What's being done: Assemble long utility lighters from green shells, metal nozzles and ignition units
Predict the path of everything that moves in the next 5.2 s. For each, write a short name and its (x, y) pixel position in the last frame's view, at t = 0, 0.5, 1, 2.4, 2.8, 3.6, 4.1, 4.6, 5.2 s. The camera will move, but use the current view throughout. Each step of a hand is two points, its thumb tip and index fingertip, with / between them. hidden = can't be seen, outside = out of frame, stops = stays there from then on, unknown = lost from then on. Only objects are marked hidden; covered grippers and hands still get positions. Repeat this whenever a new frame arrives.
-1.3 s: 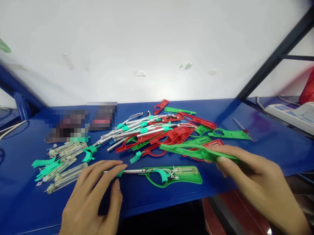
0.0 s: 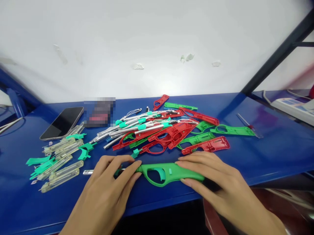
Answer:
left hand: (134, 177)/(144, 163) (129, 178)/(142, 165) (133, 180)/(141, 170) (127, 182)/(141, 168) (126, 180)/(143, 165) (125, 182)/(143, 166) (127, 181)/(147, 168) (129, 182)/(146, 170) (139, 180)/(152, 171)

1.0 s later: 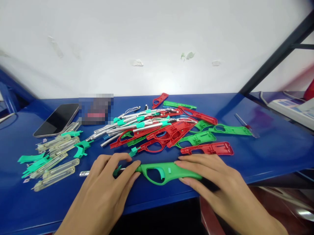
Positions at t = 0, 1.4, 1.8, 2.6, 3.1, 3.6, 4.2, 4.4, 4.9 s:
green lighter body with metal nozzle: (164, 174) (164, 174) (165, 174) (165, 173) (165, 173) (164, 174) (163, 178) (165, 179) (165, 181)
green shell cover half: (171, 171) (171, 170) (171, 170) (172, 169) (171, 170) (171, 171) (170, 174) (171, 177) (171, 179)
left hand: (130, 178)/(138, 168) (124, 181)/(139, 166) (123, 179)/(141, 164) (121, 181)/(141, 165) (124, 180)/(144, 166) (126, 180)/(144, 168) (136, 179)/(150, 170) (142, 180)/(151, 172) (145, 183)/(153, 174)
right hand: (186, 177)/(176, 166) (184, 173)/(176, 167) (184, 174)/(176, 167) (189, 174)/(175, 164) (185, 177)/(175, 163) (187, 174)/(176, 165) (184, 177)/(174, 169) (178, 181)/(168, 168) (181, 178)/(167, 170)

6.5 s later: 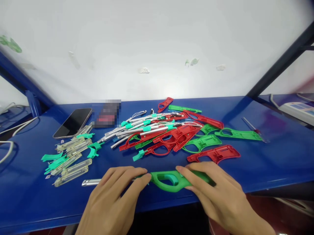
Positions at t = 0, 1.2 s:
right hand: (194, 180)/(179, 171) (187, 183)/(182, 167)

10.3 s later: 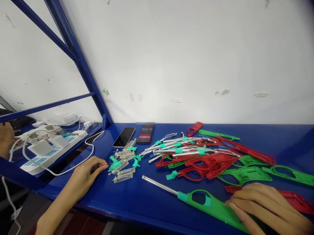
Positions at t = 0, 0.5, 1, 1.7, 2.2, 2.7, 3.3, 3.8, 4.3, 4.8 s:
green lighter body with metal nozzle: hidden (203, 202) (206, 201) (212, 198) (214, 199) (212, 199) (214, 200) stops
green shell cover half: hidden (213, 206) (216, 204) (222, 200) (224, 202) (222, 202) (224, 203) (223, 204) stops
teal nozzle collar: hidden (176, 193) (173, 194) (168, 195) (168, 194) (167, 195) stops

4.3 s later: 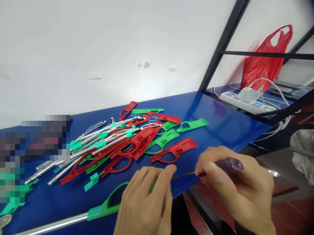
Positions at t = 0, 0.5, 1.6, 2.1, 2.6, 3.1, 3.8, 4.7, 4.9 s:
teal nozzle collar: (94, 213) (95, 212) (95, 211) (93, 213) (94, 212) (94, 212) (96, 211) (102, 209) (107, 205)
screwdriver with translucent purple handle: (204, 172) (202, 172) (199, 173) (196, 175) (187, 178) (179, 168) (178, 175) (174, 178) (176, 182)
left hand: (163, 180)/(175, 169) (163, 184)/(176, 171) (164, 186)/(178, 171) (165, 188)/(179, 171) (166, 186)/(176, 183) (168, 187)/(176, 172) (161, 190)/(174, 171) (163, 192)/(175, 178) (165, 190)/(173, 181)
right hand: (198, 165)/(199, 175) (197, 164)/(198, 177) (195, 165)/(197, 177) (184, 175)/(190, 186) (176, 186)/(180, 192) (167, 174)/(167, 152) (179, 178)/(176, 164) (184, 181)/(167, 167) (184, 173)/(179, 174)

